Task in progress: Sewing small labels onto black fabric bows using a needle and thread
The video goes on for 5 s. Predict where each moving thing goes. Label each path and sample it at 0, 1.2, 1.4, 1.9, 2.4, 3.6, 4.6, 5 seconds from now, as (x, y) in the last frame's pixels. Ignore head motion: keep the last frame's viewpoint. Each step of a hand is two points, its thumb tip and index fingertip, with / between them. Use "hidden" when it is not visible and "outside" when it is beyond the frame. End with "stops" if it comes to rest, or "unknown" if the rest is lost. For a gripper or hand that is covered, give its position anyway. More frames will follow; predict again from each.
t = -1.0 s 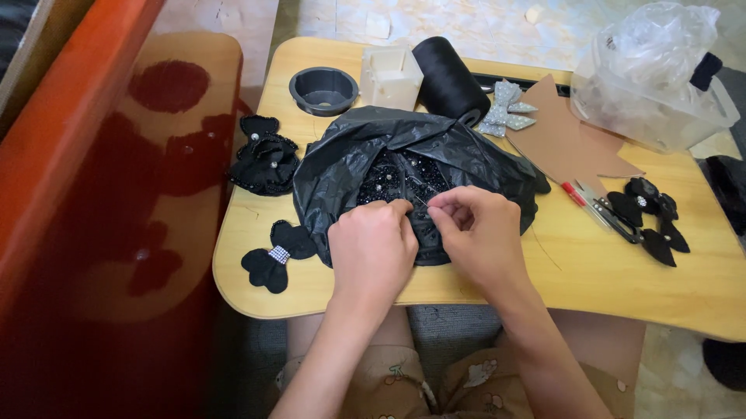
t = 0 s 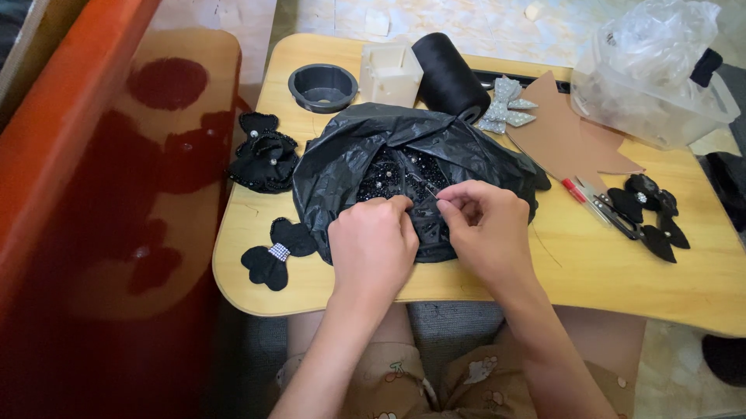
sewing needle with black thread: (431, 193) (422, 196) (422, 195) (423, 197) (422, 196) (424, 186) (452, 181) (461, 194)
left hand: (395, 211)/(409, 208) (394, 212)/(408, 206) (395, 214)/(407, 206) (394, 213)/(408, 208) (395, 213)/(408, 210) (395, 211)/(408, 208) (449, 188)/(452, 180) (462, 208)/(467, 207)
right hand: (447, 207)/(438, 200) (436, 205)/(428, 200) (436, 204)/(428, 200) (436, 204)/(428, 201) (437, 206)/(429, 203) (439, 200)/(432, 192) (450, 192)/(451, 183) (464, 198)/(470, 186)

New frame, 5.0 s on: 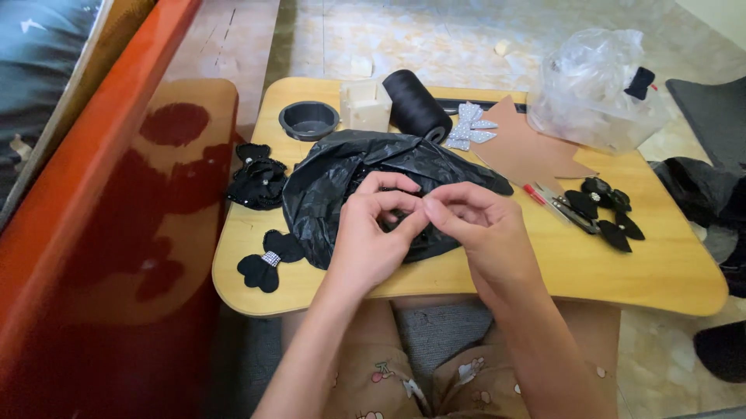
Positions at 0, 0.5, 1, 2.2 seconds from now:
black fabric bow with rhinestone band: (270, 258) (307, 267) (368, 300) (430, 294)
sewing needle with black thread: (422, 201) (589, 174) (576, 191) (453, 237)
left hand: (424, 213)/(428, 212) (329, 237)/(332, 241) (402, 241)/(404, 248) (433, 266)/(440, 264)
right hand: (424, 204)/(429, 195) (600, 165)/(597, 173) (589, 189)/(582, 188) (457, 241)/(461, 233)

